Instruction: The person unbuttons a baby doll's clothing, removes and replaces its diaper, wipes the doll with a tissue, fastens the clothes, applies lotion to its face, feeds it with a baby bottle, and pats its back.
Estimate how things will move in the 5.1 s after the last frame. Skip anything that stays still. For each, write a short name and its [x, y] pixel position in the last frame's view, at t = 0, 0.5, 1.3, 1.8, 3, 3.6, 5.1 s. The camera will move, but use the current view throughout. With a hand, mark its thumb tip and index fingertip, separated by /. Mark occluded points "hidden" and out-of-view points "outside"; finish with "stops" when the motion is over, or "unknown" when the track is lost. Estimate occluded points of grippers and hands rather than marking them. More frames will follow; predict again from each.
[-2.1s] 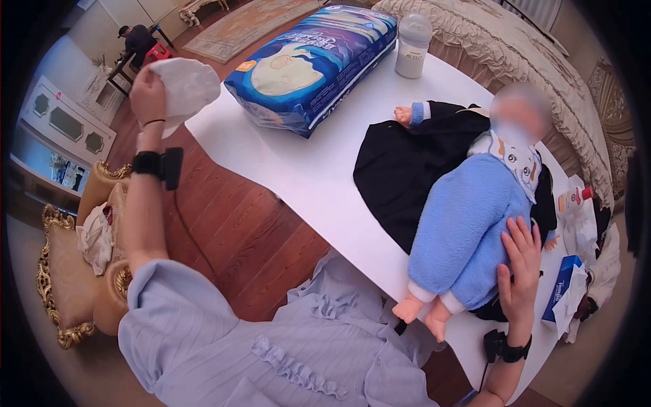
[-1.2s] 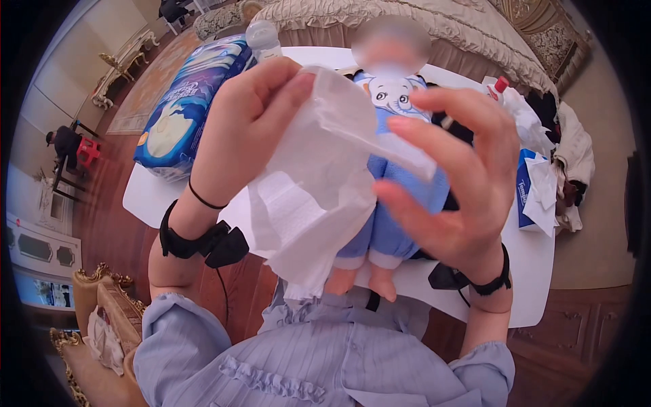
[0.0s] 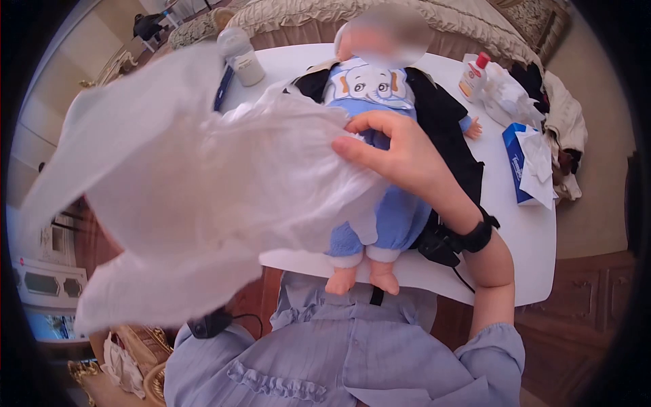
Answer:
white disposable diaper: [209, 188] [323, 192] [309, 236] [253, 211] [295, 210] [308, 231] [375, 226]
baby doll in blue romper: [371, 112] [371, 112] [371, 112] [370, 140] [400, 100] [397, 114] [395, 92]
left hand: [192, 229]/[213, 204] [187, 235]/[198, 224] [291, 223]/[305, 194] [265, 204]/[286, 186] [274, 210]/[285, 191] [284, 184]/[285, 185] [349, 160]/[353, 174]
right hand: [336, 150]/[359, 127] [412, 82]/[386, 101] [382, 186]/[357, 162] [363, 270]/[328, 254] [449, 39]/[431, 14] [424, 77]/[430, 64] [436, 7]/outside

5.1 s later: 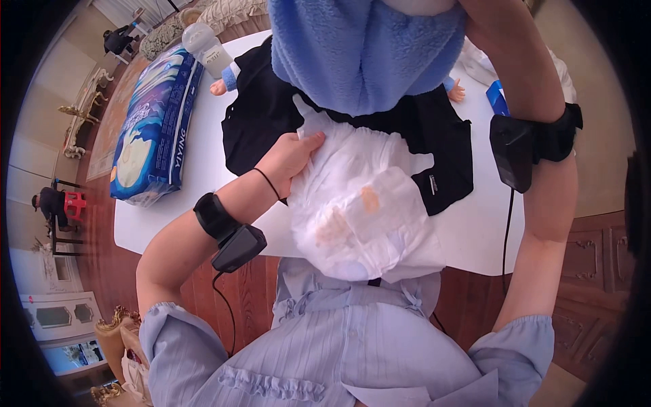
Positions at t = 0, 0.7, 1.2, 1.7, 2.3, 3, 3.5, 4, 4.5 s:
white disposable diaper: [361, 198] [377, 167] [383, 172] [356, 203] [379, 280] [346, 223] [344, 237] [338, 234] [358, 118]
baby doll in blue romper: [361, 56] [359, 65] [358, 73] [362, 76] [345, 116] [351, 106] stops
left hand: [325, 133]/[332, 148] [307, 90]/[315, 94] [367, 151]/[351, 143] [323, 221]/[298, 216] [357, 265]/[376, 246] [335, 276]/[344, 246] [331, 312]/[338, 257] [260, 190]/[295, 171] [281, 134]/[278, 91]
right hand: outside outside outside outside [329, 243]/[299, 225] [416, 231]/[397, 217] [374, 230]/[351, 217] [385, 236]/[381, 230] [380, 131]/[371, 110]

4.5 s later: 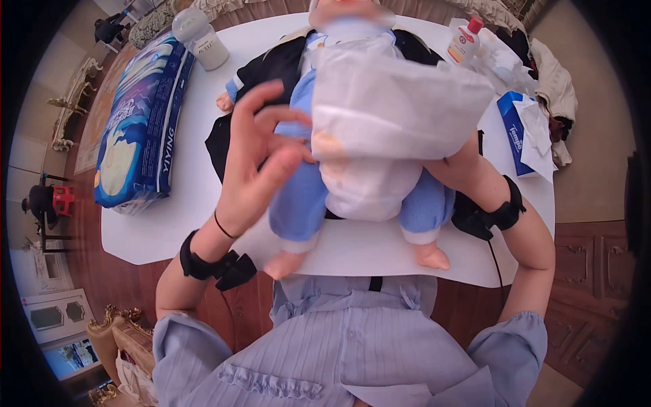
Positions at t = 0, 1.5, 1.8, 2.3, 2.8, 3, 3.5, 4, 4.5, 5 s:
white disposable diaper: [381, 132] [362, 123] [357, 125] [361, 130] [358, 122] [355, 123] [343, 143] [337, 151] [344, 132] [363, 121]
left hand: [296, 152]/[289, 94] [301, 58]/[303, 51] [296, 69]/[290, 58] [405, 105]/[424, 66] [401, 104]/[419, 85] [402, 100]/[418, 89] [414, 102]/[428, 96] [424, 125]/[413, 114] [415, 149]/[428, 116] [378, 134]/[392, 112]
right hand: [404, 148]/[397, 125] [405, 67]/[397, 63] [409, 77]/[404, 73] [430, 76]/[426, 77] [454, 106]/[447, 111] [445, 118]/[442, 127] [441, 119]/[447, 129] [440, 106]/[451, 121] [424, 79]/[442, 106] [394, 79]/[407, 94]

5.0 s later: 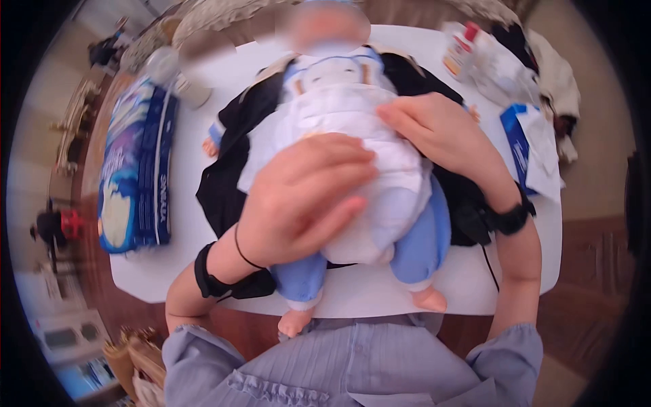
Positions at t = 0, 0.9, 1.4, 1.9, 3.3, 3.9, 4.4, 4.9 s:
white disposable diaper: [356, 153] [329, 184] [324, 185] [312, 179] [329, 171] [366, 129] stops
black button-up shirt: [234, 153] [234, 153] [234, 153] [234, 153] [234, 153] [248, 175] [248, 185] [252, 266]
left hand: [360, 203]/[375, 177] [241, 135]/[253, 116] [269, 149]/[265, 147] [250, 145]/[254, 160] [297, 128]/[299, 119] [235, 168]/[221, 153] [223, 157]/[225, 163] [301, 145]/[301, 137]
right hand: [380, 122]/[397, 133] [305, 143]/[300, 118] [279, 128]/[277, 102] [268, 130]/[271, 110] [264, 47]/[258, 40] [475, 160]/[496, 150] [468, 151]/[485, 162] [455, 114]/[463, 83]

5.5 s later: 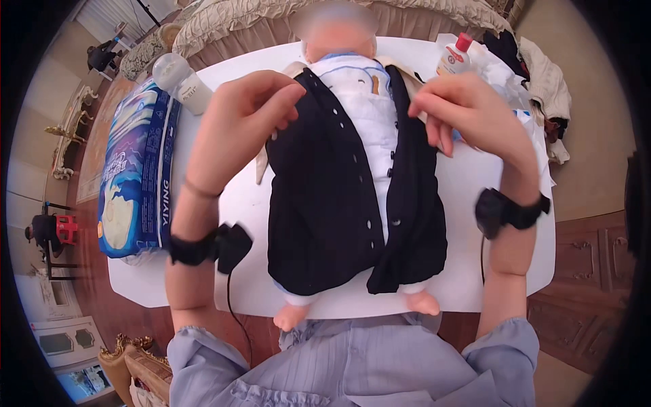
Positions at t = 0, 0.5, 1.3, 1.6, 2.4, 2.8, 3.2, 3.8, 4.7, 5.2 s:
left hand: [297, 88]/[300, 97] [318, 63]/[301, 75] [330, 78]/[324, 79] [333, 76]/[323, 82] [331, 40]/[328, 49] [344, 70]/[342, 78] [338, 65]/[341, 68] [334, 68]/[336, 70] [339, 75]/[339, 71] [334, 70]/[340, 69]
right hand: [421, 103]/[423, 126] [379, 67]/[387, 66] [388, 71]/[413, 82] [424, 52]/[419, 69] [356, 81]/[365, 89] [373, 65]/[374, 79] [351, 79]/[365, 86] [350, 68]/[358, 74] [350, 68]/[362, 74] [348, 72]/[355, 76]

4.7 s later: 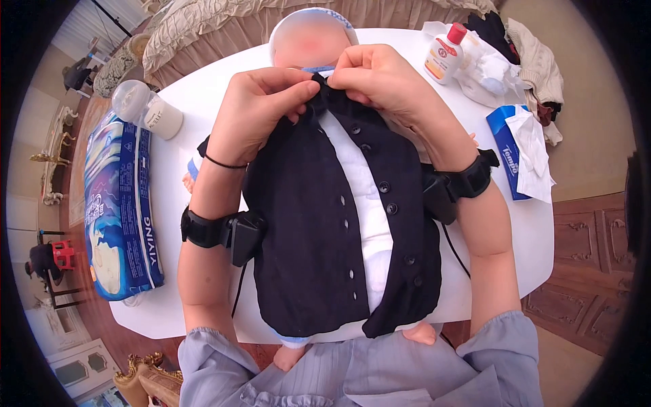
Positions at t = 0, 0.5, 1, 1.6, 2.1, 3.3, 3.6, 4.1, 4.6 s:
black button-up shirt: [328, 209] [331, 210] [331, 209] [331, 210] [334, 210] [333, 211] [321, 212] [314, 212] [307, 213]
left hand: [313, 89]/[314, 82] [307, 83]/[314, 79] [315, 84]/[317, 77] [311, 80]/[314, 77] [318, 87]/[314, 80] [312, 105]/[309, 105] [297, 87]/[299, 88] [300, 96]/[298, 103] [293, 84]/[295, 86]
right hand: [326, 80]/[341, 87] [325, 83]/[333, 88] [323, 79]/[327, 83] [323, 79]/[325, 83] [320, 78]/[323, 87] [320, 86]/[330, 92] [319, 96]/[328, 97] [319, 91]/[326, 93] [323, 101]/[333, 104]

